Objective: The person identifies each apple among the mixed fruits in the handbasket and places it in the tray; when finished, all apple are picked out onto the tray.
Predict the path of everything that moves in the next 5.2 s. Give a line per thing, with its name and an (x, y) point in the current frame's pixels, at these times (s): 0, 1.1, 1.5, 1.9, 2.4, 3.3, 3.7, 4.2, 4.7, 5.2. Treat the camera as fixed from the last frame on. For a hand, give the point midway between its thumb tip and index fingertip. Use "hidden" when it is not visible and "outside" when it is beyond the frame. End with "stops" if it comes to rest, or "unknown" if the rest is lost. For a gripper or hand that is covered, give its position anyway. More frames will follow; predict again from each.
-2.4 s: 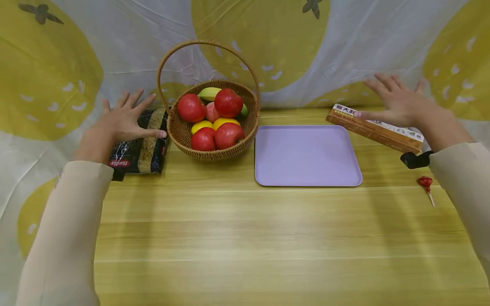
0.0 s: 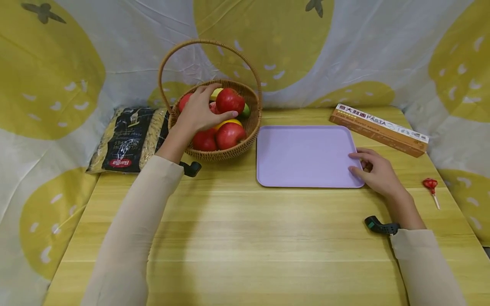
red apple: (230, 102) (230, 101) (229, 103) (222, 104) (249, 111) (301, 130) (291, 129) (287, 131) stops
left hand: (223, 97) (228, 98) (227, 101) (218, 102) (247, 110) (301, 128) (290, 126) (285, 127) (282, 130) (283, 143)

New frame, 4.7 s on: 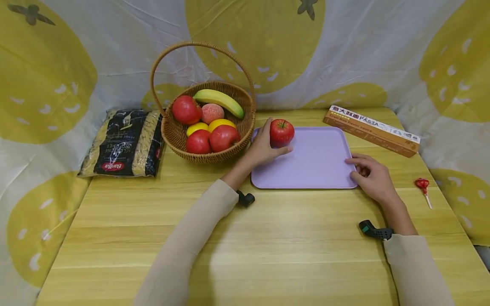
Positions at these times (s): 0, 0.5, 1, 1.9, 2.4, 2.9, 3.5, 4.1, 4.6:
red apple: (186, 110) (186, 110) (186, 110) (191, 110) (189, 109) (191, 109) (192, 108) (200, 107) (208, 112)
left hand: (276, 132) (277, 145) (254, 133) (197, 107) (191, 105) (192, 106) (191, 106) (199, 105) (208, 108)

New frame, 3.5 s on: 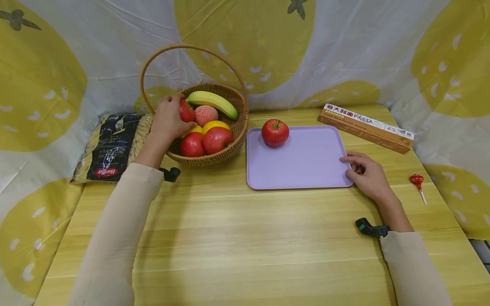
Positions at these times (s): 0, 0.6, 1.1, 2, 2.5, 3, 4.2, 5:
red apple: (185, 110) (192, 110) (200, 115) (268, 120) (300, 127) (312, 128) (312, 133) (312, 133)
left hand: (184, 108) (191, 107) (200, 110) (269, 118) (302, 124) (310, 125) (304, 136) (292, 154)

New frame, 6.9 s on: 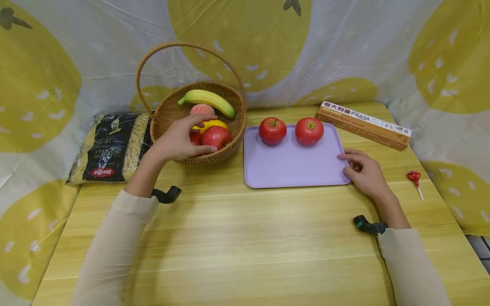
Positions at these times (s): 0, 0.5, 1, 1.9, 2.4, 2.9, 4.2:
red apple: (216, 138) (216, 138) (216, 137) (211, 130) (214, 128) (234, 132) (273, 157)
left hand: (211, 134) (212, 138) (216, 139) (208, 127) (214, 124) (231, 129) (274, 154)

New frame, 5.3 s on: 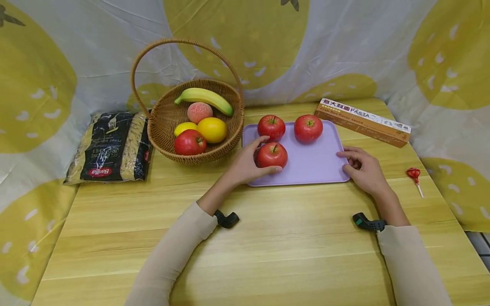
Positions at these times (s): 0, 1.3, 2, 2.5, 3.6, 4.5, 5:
red apple: (190, 143) (190, 143) (190, 143) (191, 142) (193, 141) (197, 134) (210, 130)
left hand: (270, 152) (204, 130) (194, 130) (197, 133) (195, 141) (197, 125) (208, 120)

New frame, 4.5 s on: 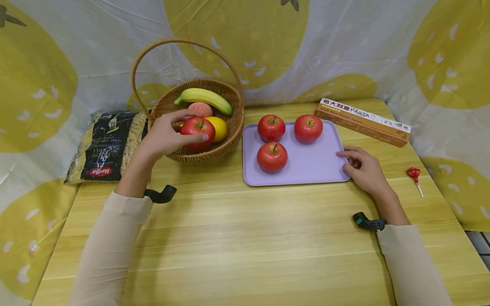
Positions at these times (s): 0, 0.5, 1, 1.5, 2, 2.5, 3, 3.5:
red apple: (198, 133) (210, 129) (272, 137) (305, 143) (318, 149) (316, 152) (315, 155) (313, 155)
left hand: (197, 125) (209, 120) (269, 125) (305, 134) (320, 139) (318, 145) (314, 146) (308, 144)

